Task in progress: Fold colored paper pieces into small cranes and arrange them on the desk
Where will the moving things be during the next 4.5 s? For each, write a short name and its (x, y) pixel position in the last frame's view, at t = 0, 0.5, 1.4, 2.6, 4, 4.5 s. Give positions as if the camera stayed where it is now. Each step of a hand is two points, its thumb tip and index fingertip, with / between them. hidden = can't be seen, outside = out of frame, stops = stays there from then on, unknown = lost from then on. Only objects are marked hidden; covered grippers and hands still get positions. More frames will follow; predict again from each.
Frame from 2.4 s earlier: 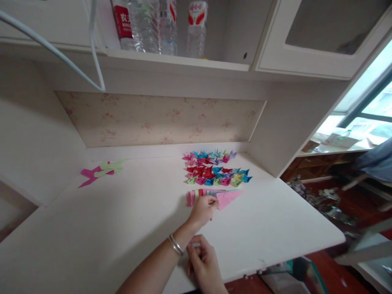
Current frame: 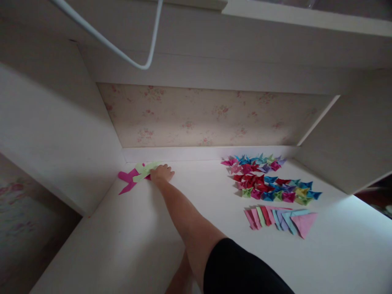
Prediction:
light green paper pinwheel: (146, 171) (157, 176) (250, 241) (243, 244) (302, 288) (302, 288)
right hand: (154, 170)/(160, 169) (164, 176)/(165, 174) (252, 229)/(247, 218) (246, 236)/(241, 232) (315, 258)/(314, 266) (321, 257)/(316, 265)

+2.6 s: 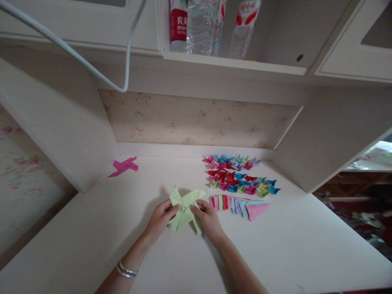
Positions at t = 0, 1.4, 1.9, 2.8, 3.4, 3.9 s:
light green paper pinwheel: (185, 209) (224, 243) stops
magenta paper pinwheel: (124, 167) (124, 167) (122, 170) (185, 201) stops
right hand: (192, 206)/(192, 206) (244, 228)/(245, 236) (245, 226)/(245, 234) (201, 202)/(194, 197) (195, 206)/(190, 205) (195, 206)/(190, 205)

